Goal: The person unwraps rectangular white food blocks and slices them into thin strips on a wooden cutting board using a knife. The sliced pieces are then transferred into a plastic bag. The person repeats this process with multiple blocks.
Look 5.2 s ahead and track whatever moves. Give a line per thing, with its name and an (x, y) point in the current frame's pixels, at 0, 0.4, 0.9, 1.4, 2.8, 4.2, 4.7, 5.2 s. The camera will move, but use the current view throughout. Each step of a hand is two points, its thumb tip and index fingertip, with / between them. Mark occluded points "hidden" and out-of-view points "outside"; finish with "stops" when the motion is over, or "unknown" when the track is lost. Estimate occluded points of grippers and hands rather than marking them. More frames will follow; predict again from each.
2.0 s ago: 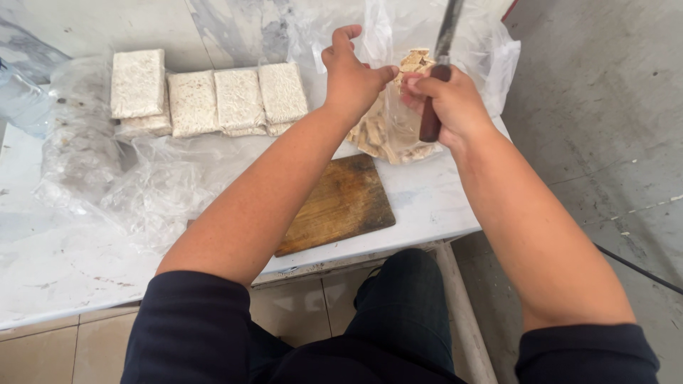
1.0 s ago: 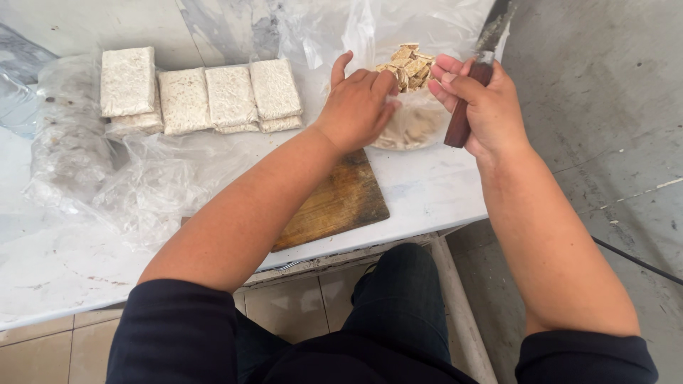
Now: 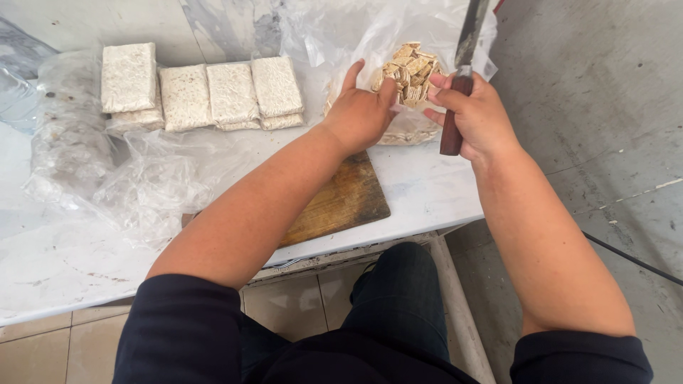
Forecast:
knife with brown wooden handle: (464, 64) (485, 61) (486, 66) (456, 92) (341, 147) (296, 262) (292, 253) (296, 261)
white tempeh block: (277, 86) (277, 86) (277, 86) (277, 86) (255, 75) (231, 225) (228, 233) (229, 235)
left hand: (388, 108)/(387, 95) (388, 127)/(393, 104) (374, 135)/(359, 87) (376, 91)/(347, 64) (280, 92)/(280, 61) (235, 228)/(244, 206) (239, 239)/(241, 208) (241, 240)/(244, 209)
right hand: (436, 92)/(445, 83) (453, 86)/(464, 78) (451, 97)/(464, 80) (416, 135)/(429, 123) (327, 197)/(337, 188) (317, 294)/(305, 246) stops

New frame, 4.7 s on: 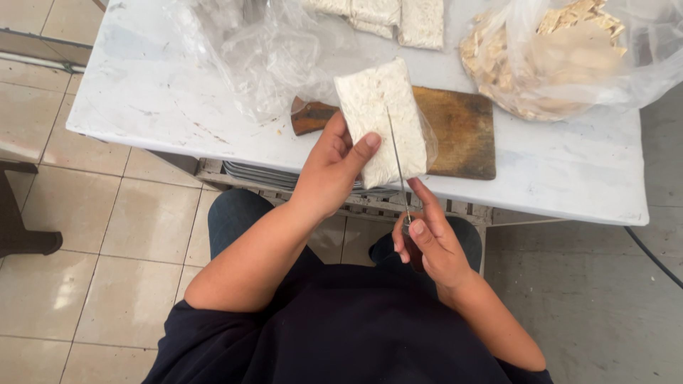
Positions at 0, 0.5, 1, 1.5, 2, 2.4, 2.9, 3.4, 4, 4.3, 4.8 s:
knife with brown wooden handle: (401, 176) (398, 187) (400, 185) (396, 190) (396, 175) (393, 199) (394, 181) (402, 181) (398, 188) (401, 175) (402, 168)
white tempeh block: (382, 123) (384, 124) (383, 121) (378, 117) (388, 128) (379, 105) (393, 119) (405, 135) (394, 135) (404, 146) (411, 158)
clear plastic wrapper: (426, 139) (429, 143) (429, 141) (427, 139) (436, 150) (424, 129) (436, 143) (446, 157) (436, 149) (446, 165) (451, 174)
left hand: (374, 137)/(376, 109) (376, 139)/(380, 111) (372, 135)/(377, 108) (374, 141)/(373, 105) (380, 143)/(379, 110) (360, 103)/(372, 101) (382, 119)/(383, 106) (383, 127)/(389, 110) (379, 105)/(367, 90) (390, 114)/(378, 96) (398, 124)/(391, 112)
right hand: (417, 223)/(408, 178) (414, 223)/(407, 181) (414, 226)/(402, 184) (412, 228)/(401, 186) (413, 211)/(404, 174) (410, 232)/(403, 189) (413, 216)/(406, 176) (419, 215)/(406, 179) (419, 223)/(412, 186) (422, 215)/(407, 186) (421, 208)/(411, 183)

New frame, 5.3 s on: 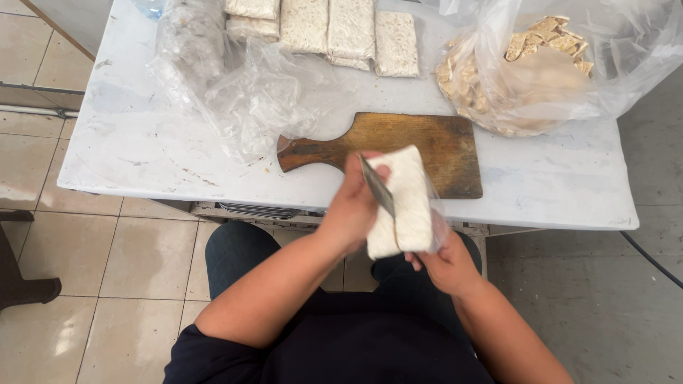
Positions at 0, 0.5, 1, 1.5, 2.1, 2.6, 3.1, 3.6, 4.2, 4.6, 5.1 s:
knife with brown wooden handle: (385, 199) (385, 197) (383, 195) (390, 190) (391, 171) (477, 153) (554, 95) (591, 115) (632, 180) (632, 182) (610, 166)
white tempeh block: (398, 203) (400, 203) (397, 193) (411, 206) (418, 203) (442, 157) (466, 132) (493, 136) (537, 176) (526, 181) (509, 170)
white tempeh half-block strip: hidden hidden (371, 210) (386, 224) (393, 217) (388, 199) (396, 187) (402, 176) (406, 106) (394, 137) (392, 138)
clear plastic wrapper: (435, 211) (437, 215) (433, 202) (447, 218) (453, 214) (430, 172) (430, 163) (448, 165) (448, 184) (444, 192) (432, 202)
left hand: (385, 168)/(385, 161) (382, 170)/(387, 166) (365, 160)/(380, 148) (377, 173)/(393, 164) (385, 165)/(401, 160) (410, 156)/(417, 167) (432, 183)/(424, 155) (423, 180)/(423, 132) (414, 123)/(404, 90) (421, 148)/(428, 114) (441, 162)/(433, 165)
right hand: (415, 239)/(404, 217) (418, 241)/(411, 207) (422, 247)/(412, 215) (415, 235)/(417, 197) (407, 219)/(419, 164) (446, 198)/(474, 134) (494, 157)/(513, 120) (535, 147)/(532, 130) (578, 200)/(574, 178) (566, 211)/(563, 179) (559, 199)/(545, 162)

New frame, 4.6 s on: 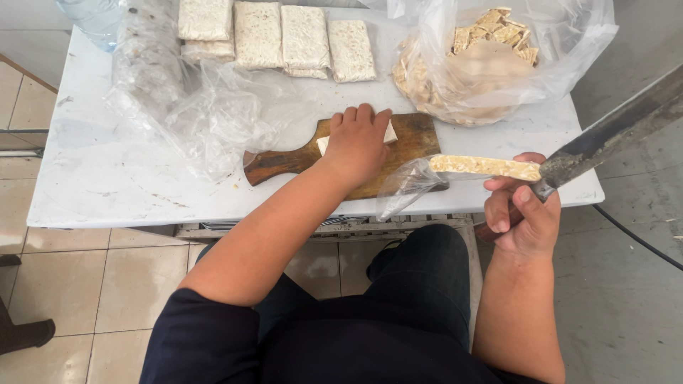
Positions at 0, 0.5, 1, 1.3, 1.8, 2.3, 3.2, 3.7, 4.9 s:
knife with brown wooden handle: (582, 156) (556, 142) (465, 148) (486, 161) (509, 159) (421, 127) (433, 170) (413, 185) (398, 176)
white tempeh block: (486, 166) (466, 157) (419, 156) (431, 166) (445, 171) (370, 172) (371, 163) (366, 167) (353, 164)
white tempeh half-block strip: (357, 138) (355, 139) (355, 139) (355, 139) (355, 139) (355, 139) (361, 139) (358, 144) (336, 150)
clear plastic wrapper: (410, 186) (397, 197) (400, 179) (414, 190) (378, 161) (217, 103) hidden hidden hidden
left hand: (386, 144)/(388, 111) (401, 157)/(396, 161) (400, 177)/(389, 180) (410, 192)/(414, 184) (371, 165)/(370, 148) (228, 126)/(224, 115) (356, 161)/(347, 129) (376, 182)/(366, 133) (378, 168)/(371, 140)
right hand: (524, 191)/(520, 160) (514, 180)/(500, 146) (420, 183)/(438, 159) (448, 184)/(453, 167) (475, 190)/(473, 168) (398, 170)/(400, 146) (444, 203)/(442, 187) (424, 216)/(420, 202) (412, 202)/(404, 187)

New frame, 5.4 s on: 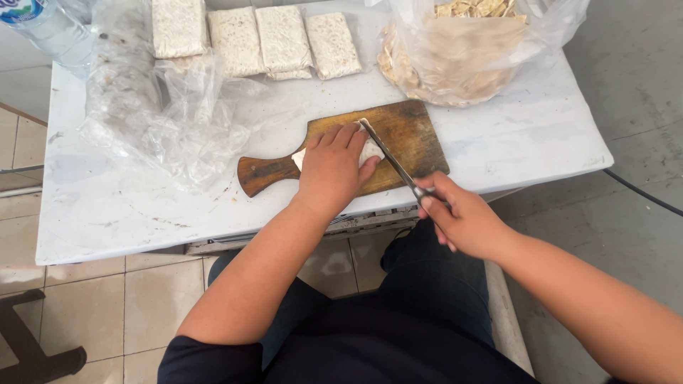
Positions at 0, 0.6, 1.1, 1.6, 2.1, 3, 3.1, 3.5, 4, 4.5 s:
knife with brown wooden handle: (403, 175) (411, 183) (404, 172) (410, 176) (405, 178) (399, 164) (405, 160) (402, 172) (408, 186) (407, 173)
right hand: (425, 204)/(413, 188) (436, 211)/(421, 196) (427, 203)/(415, 186) (437, 210)/(426, 193) (431, 212)/(419, 195) (420, 191)/(411, 173) (426, 191)/(416, 173) (426, 204)/(413, 187) (436, 219)/(423, 204) (431, 203)/(419, 186)

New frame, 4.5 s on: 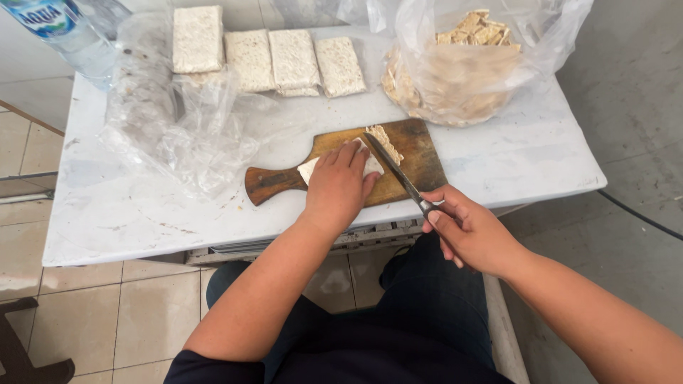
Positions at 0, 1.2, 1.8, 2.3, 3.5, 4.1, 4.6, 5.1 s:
knife with brown wooden handle: (410, 187) (406, 188) (412, 206) (406, 194) (404, 193) (411, 202) (410, 189) (404, 186)
white tempeh half-block strip: (332, 158) (332, 159) (331, 158) (331, 158) (330, 157) (342, 152) stops
right hand: (433, 217)/(420, 200) (429, 218)/(417, 201) (437, 236)/(425, 222) (429, 225)/(418, 211) (428, 221)/(416, 206) (436, 229)/(426, 221) (434, 219)/(423, 203) (422, 210)/(412, 198)

